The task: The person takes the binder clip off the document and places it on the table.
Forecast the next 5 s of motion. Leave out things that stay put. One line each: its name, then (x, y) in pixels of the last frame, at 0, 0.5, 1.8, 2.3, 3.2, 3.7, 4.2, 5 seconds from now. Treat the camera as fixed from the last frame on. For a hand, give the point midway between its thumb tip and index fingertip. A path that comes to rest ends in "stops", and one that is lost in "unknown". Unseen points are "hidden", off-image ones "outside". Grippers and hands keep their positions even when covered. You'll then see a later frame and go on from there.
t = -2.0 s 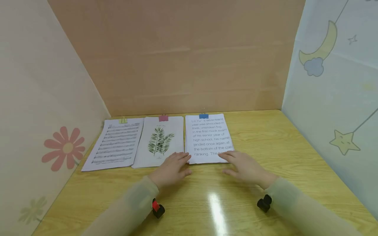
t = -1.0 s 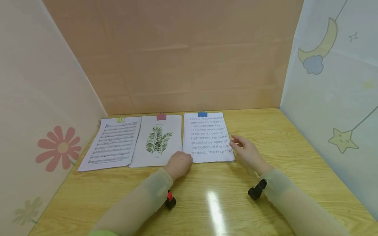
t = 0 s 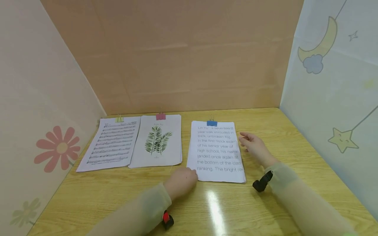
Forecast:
paper stack with printed text: (215, 150) (221, 162) (222, 169) (220, 166) (213, 166) (205, 167) stops
blue binder clip: (212, 123) (218, 130) (219, 134) (217, 129) (205, 124) (198, 124) stops
left hand: (194, 184) (197, 197) (198, 205) (197, 206) (192, 129) (199, 117) (203, 114) (204, 116)
right hand: (244, 135) (246, 132) (243, 136) (241, 129) (231, 121) (224, 121) stops

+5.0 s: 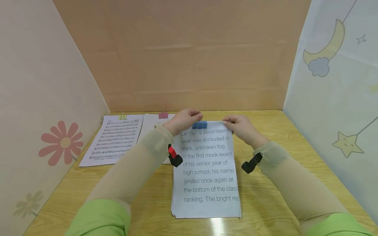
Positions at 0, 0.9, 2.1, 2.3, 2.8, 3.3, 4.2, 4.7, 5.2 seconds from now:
paper stack with printed text: (206, 168) (213, 170) (244, 170) (248, 170) (257, 168) (263, 169) (263, 168) stops
blue binder clip: (200, 125) (196, 119) (202, 147) (206, 150) (217, 151) (221, 150) stops
left hand: (206, 116) (199, 109) (206, 139) (211, 143) (221, 144) (225, 143) (249, 194) (251, 199) (252, 199)
right hand: (226, 123) (234, 126) (263, 130) (266, 130) (276, 130) (283, 133) stops

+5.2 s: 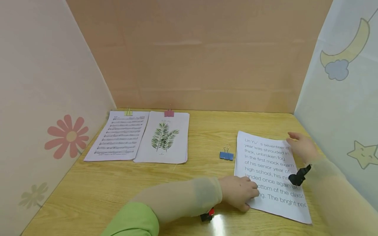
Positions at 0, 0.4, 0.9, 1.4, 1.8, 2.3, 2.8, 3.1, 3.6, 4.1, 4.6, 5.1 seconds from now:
paper stack with printed text: (269, 173) (267, 167) (267, 162) (270, 149) (275, 142) (278, 139) stops
paper stack with leaf illustration: (164, 136) (164, 136) (164, 136) (164, 136) (164, 136) (164, 137) (179, 145) (192, 156) (203, 168) (206, 174) stops
pink binder clip: (169, 113) (169, 113) (169, 113) (169, 113) (169, 113) (169, 113) (178, 119) (194, 126) (202, 134) (201, 139) stops
left hand: (258, 207) (257, 199) (254, 192) (220, 185) (186, 169) (156, 152) (170, 165) (181, 176) (194, 193) (194, 208) (189, 151) (188, 139)

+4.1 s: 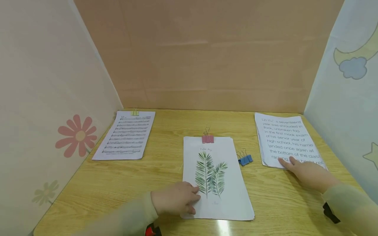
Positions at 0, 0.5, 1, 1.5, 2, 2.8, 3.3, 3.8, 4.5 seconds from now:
pink binder clip: (208, 139) (207, 138) (207, 139) (207, 137) (207, 133) (207, 130) (209, 130) (212, 129) (214, 131)
left hand: (201, 209) (195, 151) (194, 140) (193, 138) (191, 135) (190, 131) (192, 130) (195, 129) (196, 130)
right hand: (292, 169) (291, 169) (291, 169) (291, 169) (291, 168) (258, 139) (225, 116) (210, 116) (213, 120)

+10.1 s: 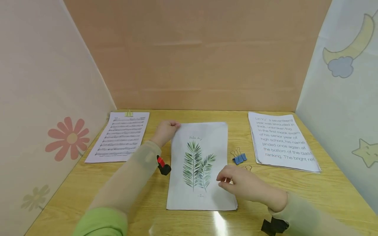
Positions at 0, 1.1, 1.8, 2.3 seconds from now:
left hand: (183, 127) (184, 135) (181, 132) (185, 143)
right hand: (222, 186) (209, 209) (205, 202) (206, 195)

